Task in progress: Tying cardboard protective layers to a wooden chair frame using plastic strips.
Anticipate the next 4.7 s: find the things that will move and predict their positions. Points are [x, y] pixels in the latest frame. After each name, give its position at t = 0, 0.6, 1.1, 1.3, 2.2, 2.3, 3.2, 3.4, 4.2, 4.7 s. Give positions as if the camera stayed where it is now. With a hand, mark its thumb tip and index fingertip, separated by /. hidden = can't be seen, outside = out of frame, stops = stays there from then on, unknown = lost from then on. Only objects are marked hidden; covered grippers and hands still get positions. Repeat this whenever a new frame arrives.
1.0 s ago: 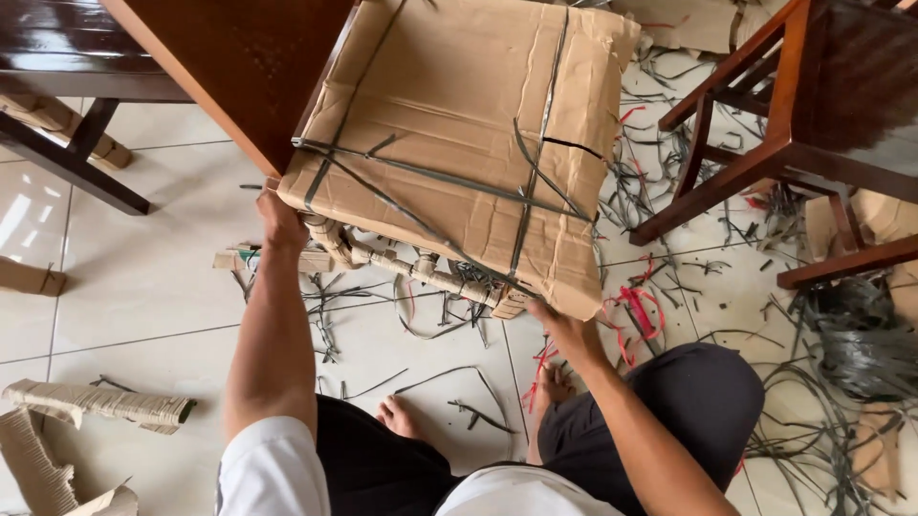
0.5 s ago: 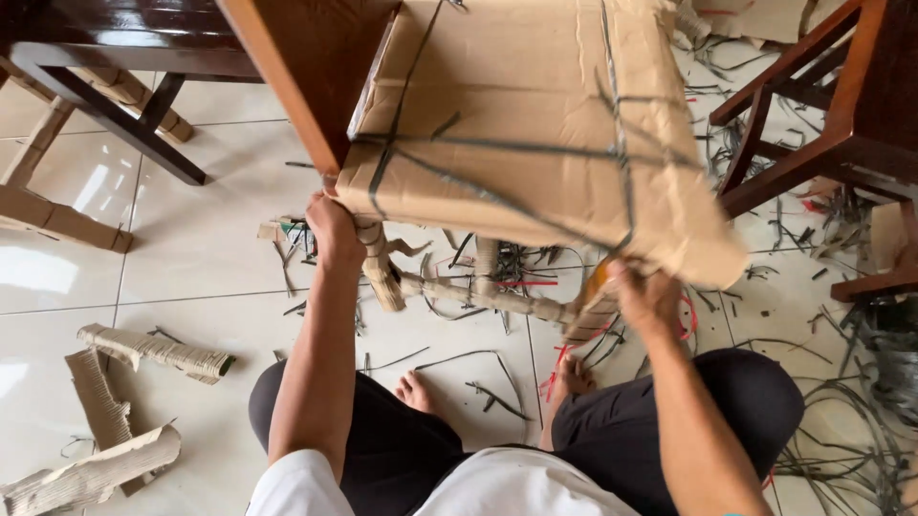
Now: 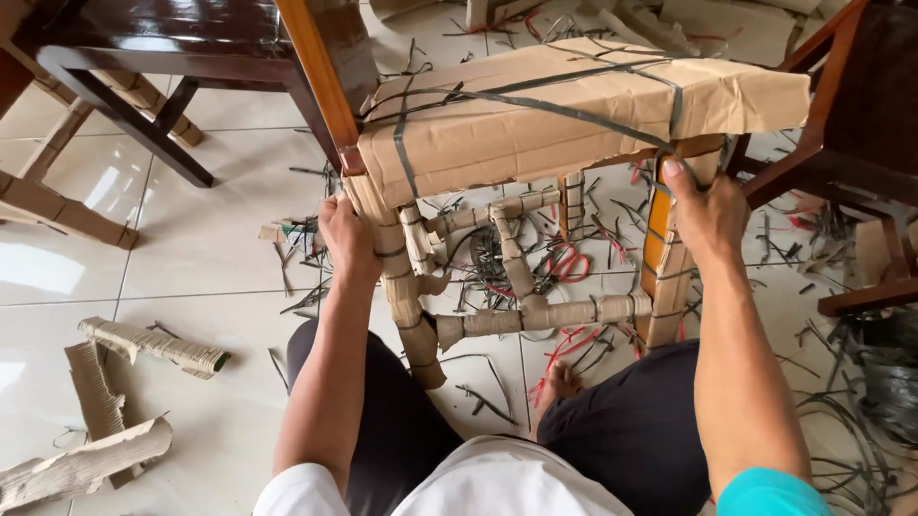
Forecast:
cardboard-wrapped wooden chair: [524, 179] [528, 177] [520, 158] [523, 134] [517, 114] stops
long black plastic strip: [567, 113] [566, 144] [575, 89] [587, 65] [573, 45] [552, 48] [533, 82] [526, 77] [539, 86] [548, 83]
left hand: [346, 203]/[354, 203] [334, 205]/[340, 211] [332, 149]/[338, 152] [338, 118]/[349, 124] [347, 109]/[352, 113] [344, 116]/[350, 122] [361, 195]/[368, 202] [353, 187]/[356, 187] [409, 170]/[409, 187] [392, 171]/[399, 177]
right hand: [660, 171]/[678, 192] [677, 198]/[680, 218] [664, 152]/[669, 193] [658, 127]/[665, 169] [652, 97]/[658, 124] [647, 116]/[672, 119] [659, 153]/[686, 149] [670, 157]/[683, 143] [436, 188]/[437, 171] [452, 180]/[459, 191]

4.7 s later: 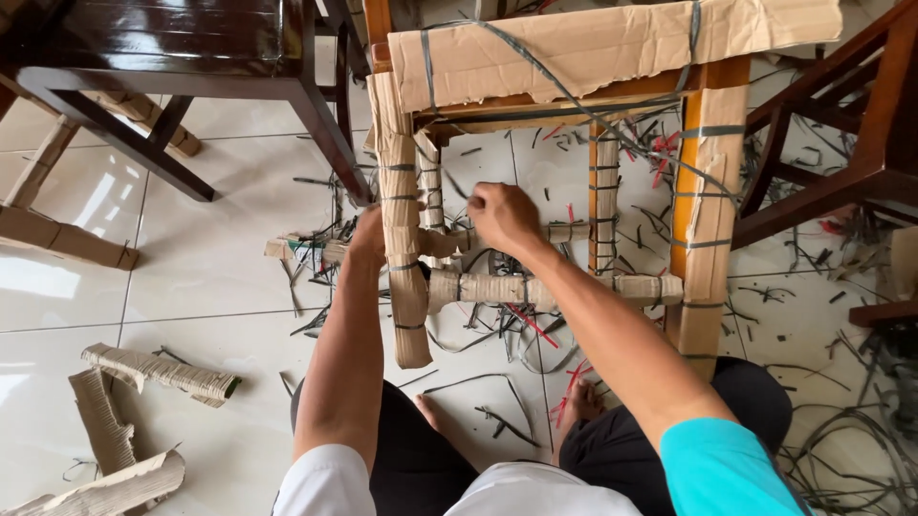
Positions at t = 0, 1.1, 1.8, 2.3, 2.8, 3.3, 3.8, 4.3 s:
long black plastic strip: [577, 103] [592, 97] [611, 104] [627, 102] [611, 100] stops
left hand: [406, 199]/[413, 204] [567, 225]/[571, 222] [636, 184]/[639, 185] [631, 172]/[637, 174] [647, 173]/[656, 172] [659, 181]/[659, 179] [634, 187]/[651, 167] [605, 188]/[626, 163]
right hand: [472, 210]/[479, 221] [747, 172]/[732, 186] [788, 171]/[773, 168] [837, 166]/[825, 157] [776, 162]/[775, 151] [761, 176]/[757, 163] [784, 182]/[766, 164] [776, 182]/[764, 170]

